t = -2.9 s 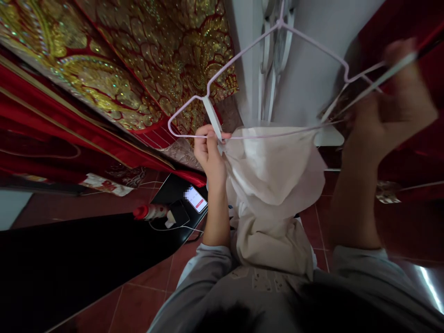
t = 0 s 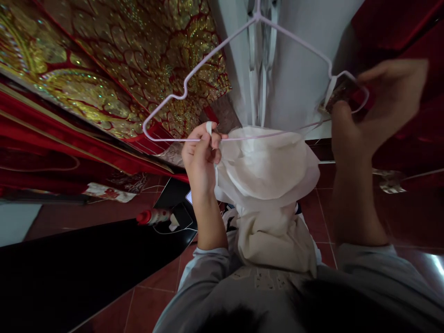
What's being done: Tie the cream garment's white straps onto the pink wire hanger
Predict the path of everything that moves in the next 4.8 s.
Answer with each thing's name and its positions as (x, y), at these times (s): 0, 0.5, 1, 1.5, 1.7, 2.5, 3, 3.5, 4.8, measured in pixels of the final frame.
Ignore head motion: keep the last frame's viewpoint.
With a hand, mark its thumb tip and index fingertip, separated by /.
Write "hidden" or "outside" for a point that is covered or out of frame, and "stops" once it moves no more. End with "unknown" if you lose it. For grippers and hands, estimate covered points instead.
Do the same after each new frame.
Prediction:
pink wire hanger: (257, 83) (249, 80) (248, 83) (248, 83) (247, 82) (257, 86) (252, 85) (253, 85) (255, 81)
cream garment with white straps: (266, 185) (260, 186) (260, 185) (259, 185) (256, 185) (258, 186) (259, 183) (257, 184) (258, 187)
left hand: (211, 127)/(213, 127) (168, 141)/(171, 124) (186, 139)/(156, 124) (173, 132)/(142, 114) (172, 132)/(138, 103) (179, 106)/(180, 124) (150, 97)/(151, 136) (174, 110)/(164, 102) (203, 132)/(206, 132)
right hand: (336, 99)/(351, 85) (267, 152)/(263, 149) (273, 153)/(267, 153) (276, 152)/(270, 153) (272, 152)/(265, 154) (279, 147)/(274, 150) (276, 150)/(271, 152) (273, 151)/(267, 152) (274, 147)/(272, 142)

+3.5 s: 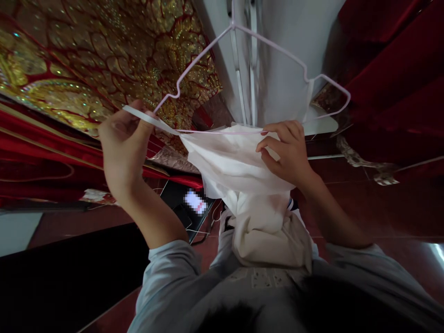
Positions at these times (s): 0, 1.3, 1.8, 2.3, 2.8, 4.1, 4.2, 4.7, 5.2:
cream garment with white straps: (248, 183) (249, 187) (255, 186) (261, 183) (260, 188) (254, 186) (257, 183) (255, 187) (248, 185)
left hand: (161, 115)/(151, 107) (190, 135)/(194, 134) (196, 137)/(198, 135) (196, 137)/(198, 136) (207, 140)/(205, 137) (191, 127)/(206, 139) (191, 127)/(205, 138) (203, 131)/(212, 138) (154, 140)/(137, 134)
right hand: (264, 150)/(258, 151) (264, 146)/(261, 141) (316, 118)/(320, 106) (348, 87)/(433, 29) (261, 143)/(262, 136) (315, 119)/(336, 96) (326, 110)/(357, 81) (281, 124)/(276, 107) (256, 145)/(249, 135)

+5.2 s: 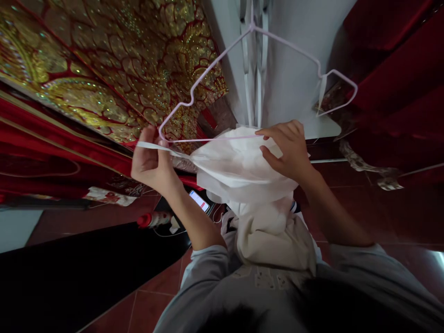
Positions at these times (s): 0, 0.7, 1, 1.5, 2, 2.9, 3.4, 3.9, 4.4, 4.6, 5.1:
pink wire hanger: (255, 87) (262, 83) (261, 84) (266, 81) (276, 81) (260, 83) (262, 83) (266, 81) (264, 82) (261, 83) (264, 82)
cream garment with white straps: (254, 185) (255, 185) (260, 187) (264, 183) (273, 181) (263, 185) (258, 186) stops
left hand: (163, 138)/(147, 133) (174, 122)/(180, 122) (176, 128)/(195, 133) (200, 135)/(200, 138) (202, 137)/(201, 140) (194, 132)/(193, 135) (162, 126)/(164, 120) (196, 123)/(190, 110) (197, 136)/(202, 134) (200, 136)/(206, 136) (205, 148)/(201, 141)
right hand: (262, 146)/(256, 137) (266, 142)/(261, 132) (311, 116)/(318, 97) unknown

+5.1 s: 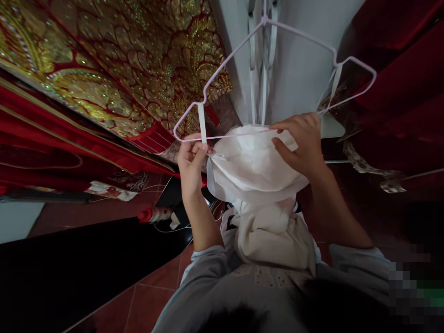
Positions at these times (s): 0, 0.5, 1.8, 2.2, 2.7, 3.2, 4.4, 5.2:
pink wire hanger: (271, 80) (270, 79) (267, 81) (270, 81) (265, 78) (261, 81) (274, 78) (270, 80)
cream garment with white straps: (261, 185) (258, 184) (258, 184) (255, 183) (260, 184) (268, 179) (261, 183) (268, 183)
left hand: (209, 145)/(205, 138) (183, 147)/(187, 147) (183, 141)/(192, 144) (149, 141)/(148, 127) (202, 134)/(208, 142) (195, 124)/(202, 138) (183, 117)/(190, 122) (199, 123)/(198, 131)
right hand: (274, 139)/(269, 131) (270, 141)/(267, 134) (273, 138)/(267, 134) (274, 140)/(267, 134) (325, 118)/(318, 107) (295, 108)/(295, 85) (276, 145)/(280, 121) (343, 83)/(354, 63)

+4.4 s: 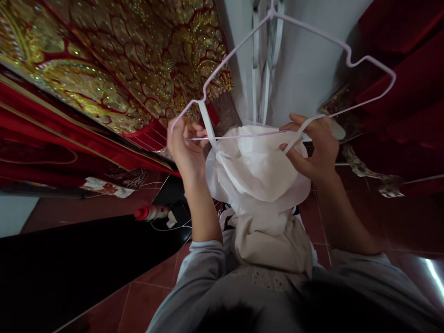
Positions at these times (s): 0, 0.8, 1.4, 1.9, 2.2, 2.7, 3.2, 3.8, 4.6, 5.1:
pink wire hanger: (277, 78) (273, 80) (271, 81) (270, 80) (269, 80) (275, 80) (270, 80) (279, 78) (272, 80) (269, 81)
cream garment with white straps: (261, 185) (268, 186) (262, 187) (260, 187) (263, 188) (269, 186) (260, 186) (260, 185) (273, 184) (271, 184)
left hand: (182, 115)/(189, 121) (198, 122)/(197, 130) (189, 139)/(202, 145) (193, 128)/(211, 136) (191, 124)/(207, 143) (199, 126)/(211, 145) (175, 146)/(170, 136) (206, 100)/(198, 104) (184, 127)/(196, 136) (181, 123)/(196, 134)
right hand: (277, 147)/(282, 123) (348, 86)/(361, 66) (267, 146)/(261, 135) (277, 144)/(270, 128) (325, 119)/(319, 110) (372, 105)/(412, 77) (271, 143)/(267, 132) (272, 148)/(274, 134) unknown

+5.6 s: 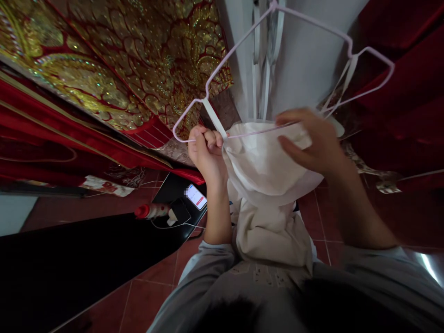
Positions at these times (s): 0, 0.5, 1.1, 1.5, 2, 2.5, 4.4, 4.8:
cream garment with white straps: (268, 181) (267, 181) (265, 185) (262, 182) (259, 180) (259, 181) (273, 179) (260, 180)
left hand: (194, 124)/(205, 133) (229, 137)/(228, 137) (213, 138)/(219, 144) (207, 146)/(207, 142) (171, 144)/(145, 134) (197, 126)/(205, 119) (207, 122)/(217, 129) (183, 139)/(177, 126)
right hand: (287, 130)/(287, 109) (263, 140)/(262, 131) (262, 144)/(258, 133) (264, 140)/(262, 129) (267, 136)/(262, 134) (276, 142)/(266, 134) (308, 125)/(325, 87) (277, 142)/(273, 124)

